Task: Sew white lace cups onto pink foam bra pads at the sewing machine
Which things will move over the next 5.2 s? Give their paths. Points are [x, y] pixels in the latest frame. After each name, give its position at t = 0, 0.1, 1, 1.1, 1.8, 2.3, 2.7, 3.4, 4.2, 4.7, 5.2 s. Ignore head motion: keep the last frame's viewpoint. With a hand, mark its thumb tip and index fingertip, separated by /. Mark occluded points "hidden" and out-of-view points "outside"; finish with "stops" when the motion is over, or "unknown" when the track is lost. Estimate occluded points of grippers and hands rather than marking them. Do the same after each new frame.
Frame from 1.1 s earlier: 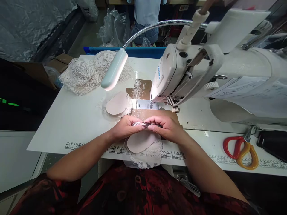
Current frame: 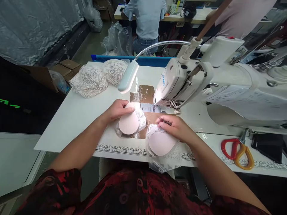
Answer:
pink bra pad with white lace: [130, 122] [132, 124] [133, 135] [133, 135] [134, 135] [134, 136] [135, 135] [136, 134] [137, 136] [140, 132] [140, 129]
small dark thread snips: [165, 122] [159, 115] [155, 117] [154, 114] [152, 121] [152, 125] [150, 121] [151, 119] [150, 121] [155, 120] [158, 118]
left hand: [135, 110]/[131, 112] [137, 110]/[132, 113] [147, 124]/[141, 125] [146, 124]/[142, 125] [146, 123]/[142, 127] [131, 125]/[132, 124] [142, 124]/[142, 119] [145, 121]/[144, 123] [143, 123]/[144, 124] [137, 118]/[136, 120] [139, 117]/[138, 120]
right hand: [160, 125]/[157, 126] [153, 120]/[150, 117] [149, 118]/[144, 118] [153, 116]/[146, 114] [147, 122]/[146, 122] [147, 125]/[150, 131] [143, 123]/[145, 126] [150, 121]/[146, 118] [144, 124]/[142, 120] [149, 122]/[146, 120] [151, 118]/[151, 111]

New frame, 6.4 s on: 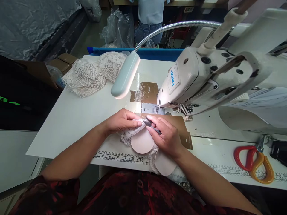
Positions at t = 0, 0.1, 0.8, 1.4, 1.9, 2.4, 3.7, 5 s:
left hand: [143, 124]/[141, 128] [143, 124]/[140, 129] [143, 130]/[144, 124] [145, 121]/[147, 122] [145, 121]/[146, 123] stops

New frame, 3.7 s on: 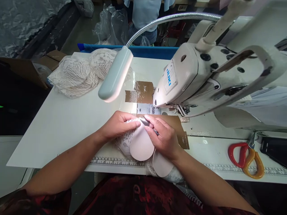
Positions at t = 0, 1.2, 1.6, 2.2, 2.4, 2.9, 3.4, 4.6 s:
pink bra pad with white lace: [140, 143] hidden hidden [147, 147] [139, 148] [140, 146] stops
small dark thread snips: [149, 125] hidden hidden hidden hidden [149, 128] [149, 128] [152, 132]

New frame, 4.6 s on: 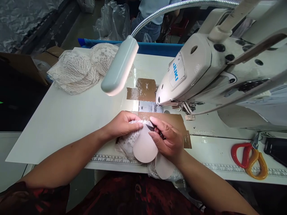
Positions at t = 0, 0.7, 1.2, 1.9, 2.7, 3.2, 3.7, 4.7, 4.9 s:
pink bra pad with white lace: [143, 145] [141, 141] [140, 140] [137, 146] [138, 147] [135, 150] [134, 147] [139, 144] [143, 144]
small dark thread snips: [154, 129] [150, 122] [148, 120] [141, 142] [147, 136] [150, 122] [142, 120] [188, 126] [188, 126]
left hand: [144, 125]/[142, 128] [144, 118]/[144, 121] [143, 111]/[142, 114] [140, 130]/[135, 128] [138, 118]/[136, 115] [139, 118]/[136, 120] [127, 109]/[126, 109] [146, 130]/[145, 126] [145, 127]/[137, 128]
right hand: [150, 130]/[148, 117] [150, 126]/[147, 120] [147, 125]/[144, 120] [140, 144]/[139, 141] [139, 144]/[137, 134] [146, 127]/[139, 119] [139, 126]/[135, 121] [151, 128]/[151, 122] [152, 125]/[158, 124]

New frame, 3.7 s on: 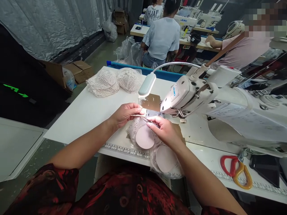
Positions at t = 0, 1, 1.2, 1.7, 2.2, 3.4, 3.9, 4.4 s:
pink bra pad with white lace: [144, 136] [146, 138] [149, 138] [147, 134] [150, 131] [152, 127] [150, 125] [149, 124]
small dark thread snips: [150, 121] [187, 133] stops
left hand: [143, 109]/[142, 110] [153, 128]/[152, 126] [152, 125]/[146, 126] [156, 115]/[150, 117] [156, 127]/[156, 122] [155, 123]/[157, 116] [155, 120]/[151, 120] [156, 121]/[153, 121]
right hand: [149, 123]/[146, 120] [157, 127]/[156, 124] [157, 126]/[161, 126] [163, 133]/[159, 133] [161, 130]/[159, 129] [161, 129]/[159, 128] [155, 135]/[153, 132] [165, 128]/[160, 126]

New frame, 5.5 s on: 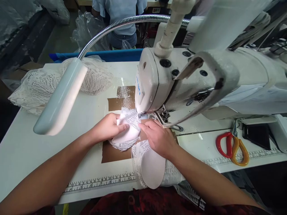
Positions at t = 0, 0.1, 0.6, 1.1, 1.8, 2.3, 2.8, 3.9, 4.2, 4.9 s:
pink bra pad with white lace: [126, 130] [126, 130] [127, 126] [126, 126] [126, 123] [124, 120] [123, 118] [108, 172] [108, 167] [110, 166]
small dark thread snips: [176, 128] [176, 128] [176, 128] [176, 128] [176, 128] [176, 128] [176, 128] [176, 128] [176, 128] [168, 123]
left hand: [130, 125]/[127, 129] [129, 125]/[126, 129] [137, 129]/[139, 124] [136, 131]/[141, 125] [135, 130]/[141, 123] [135, 127]/[140, 120] [134, 125]/[139, 116] [114, 154]/[113, 147] [104, 137]/[102, 140] [121, 148]/[121, 144]
right hand: [152, 131]/[140, 124] [151, 131]/[140, 126] [149, 132]/[140, 129] [148, 130]/[140, 125] [149, 127]/[141, 123] [149, 128]/[140, 123] [146, 127]/[139, 122] [120, 151]/[125, 147] [120, 150]/[126, 147] [175, 129]/[167, 120]

